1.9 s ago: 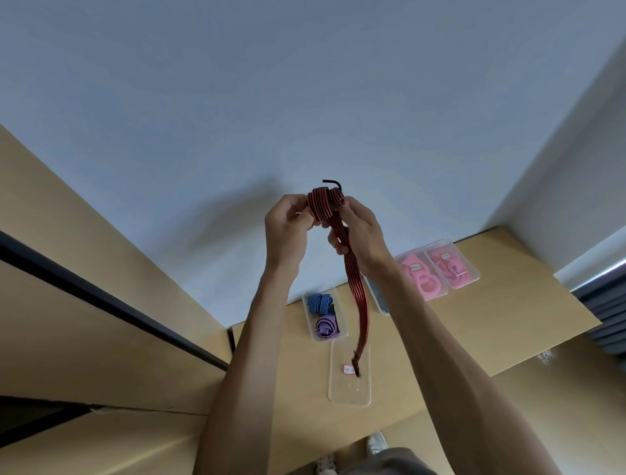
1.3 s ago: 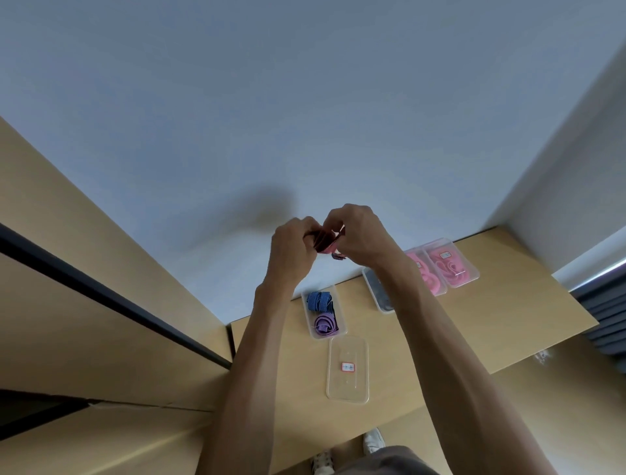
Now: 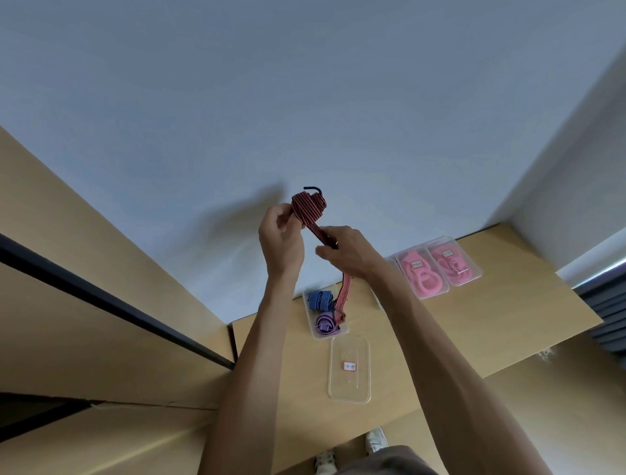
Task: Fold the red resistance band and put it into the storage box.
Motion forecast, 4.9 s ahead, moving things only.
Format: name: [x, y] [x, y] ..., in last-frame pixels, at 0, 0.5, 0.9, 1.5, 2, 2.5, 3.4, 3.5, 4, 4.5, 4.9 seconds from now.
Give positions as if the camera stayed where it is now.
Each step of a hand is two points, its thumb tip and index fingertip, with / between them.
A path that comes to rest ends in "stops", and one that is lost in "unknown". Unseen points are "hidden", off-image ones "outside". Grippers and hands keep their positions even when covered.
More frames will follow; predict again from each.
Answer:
red striped resistance band: [309, 208] [289, 202] [288, 209] [308, 204] [321, 236] [334, 257] [310, 212] [313, 217] [332, 237] [326, 247] [316, 273]
left hand: [295, 215]/[296, 212] [283, 215]/[283, 210] [274, 222]/[271, 211] [298, 211]/[300, 202] [299, 236]/[312, 219] [319, 253]/[340, 239] [298, 217]/[295, 206] [297, 223]/[298, 209] [314, 237]/[323, 222] [315, 252]/[322, 244] [308, 277]/[317, 276]
right hand: [323, 248]/[331, 252] [329, 243]/[325, 238] [333, 240]/[329, 235] [328, 250]/[329, 245] [349, 242]/[332, 236] [342, 238]/[333, 239] [345, 248]/[335, 233] [335, 245]/[329, 235] [345, 231]/[346, 219] [342, 231]/[332, 227] [324, 267]/[328, 261]

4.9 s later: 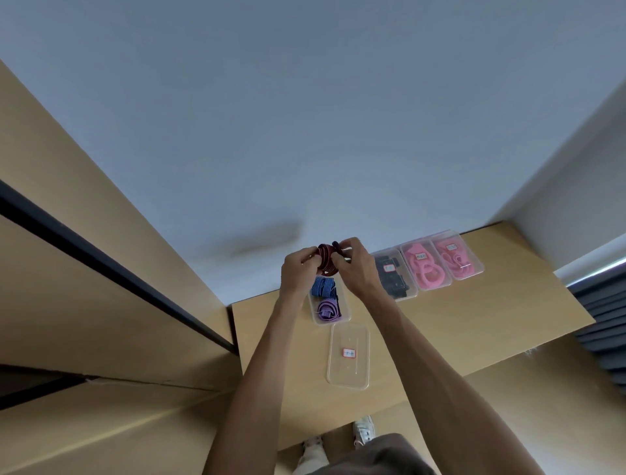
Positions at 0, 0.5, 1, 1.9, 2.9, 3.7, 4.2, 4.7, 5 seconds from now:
red striped resistance band: [328, 259] [323, 279] [327, 270] [324, 272] [334, 281] stops
clear plastic lid with label: [349, 355] [349, 355] [349, 355] [349, 355] [369, 334] [317, 302] [328, 308] [331, 305] [333, 304]
left hand: [318, 262]/[327, 262] [315, 299]/[321, 293] [320, 290]/[321, 287] [315, 298]/[312, 292] [351, 333]/[355, 331] [296, 291]/[303, 291] [306, 307]/[313, 311] [316, 299]/[317, 301] [318, 296]/[322, 284]
right hand: [335, 252]/[338, 247] [332, 290]/[327, 283] [336, 283]/[334, 281] [333, 292]/[333, 294] [392, 311]/[388, 306] [335, 295]/[338, 292] [347, 296]/[345, 293] [349, 292]/[348, 293] [353, 294]/[351, 289]

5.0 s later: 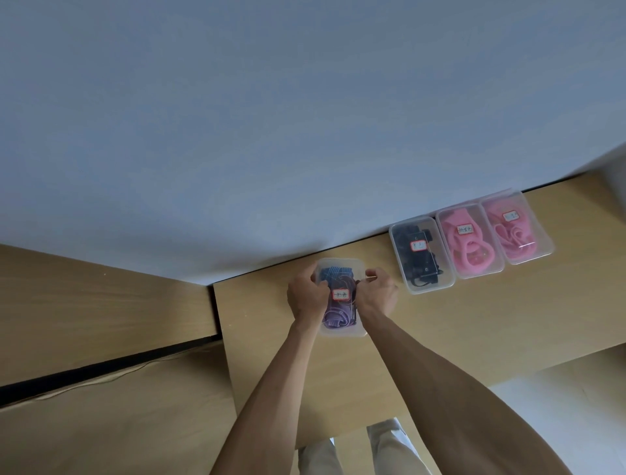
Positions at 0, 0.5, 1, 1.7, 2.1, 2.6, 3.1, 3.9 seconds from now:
clear plastic lid with label: [340, 296] [340, 296] [341, 297] [339, 299] [344, 306] [345, 308] [345, 299] [371, 267]
clear box with blue and purple bands: [340, 298] [340, 298] [341, 298] [340, 300] [345, 309] [346, 312] [346, 302] [373, 269]
left hand: [320, 287]/[326, 270] [324, 284]/[321, 271] [331, 289]/[323, 275] [318, 271]/[320, 269] [318, 301]/[323, 283] [328, 323]/[327, 323] [321, 321]/[326, 317] [388, 294]/[358, 265]
right hand: [368, 283]/[365, 274] [355, 285]/[361, 275] [352, 287]/[363, 273] [370, 283]/[366, 275] [371, 299]/[375, 285] [371, 323]/[370, 313] [380, 323]/[371, 312] [420, 277]/[410, 255]

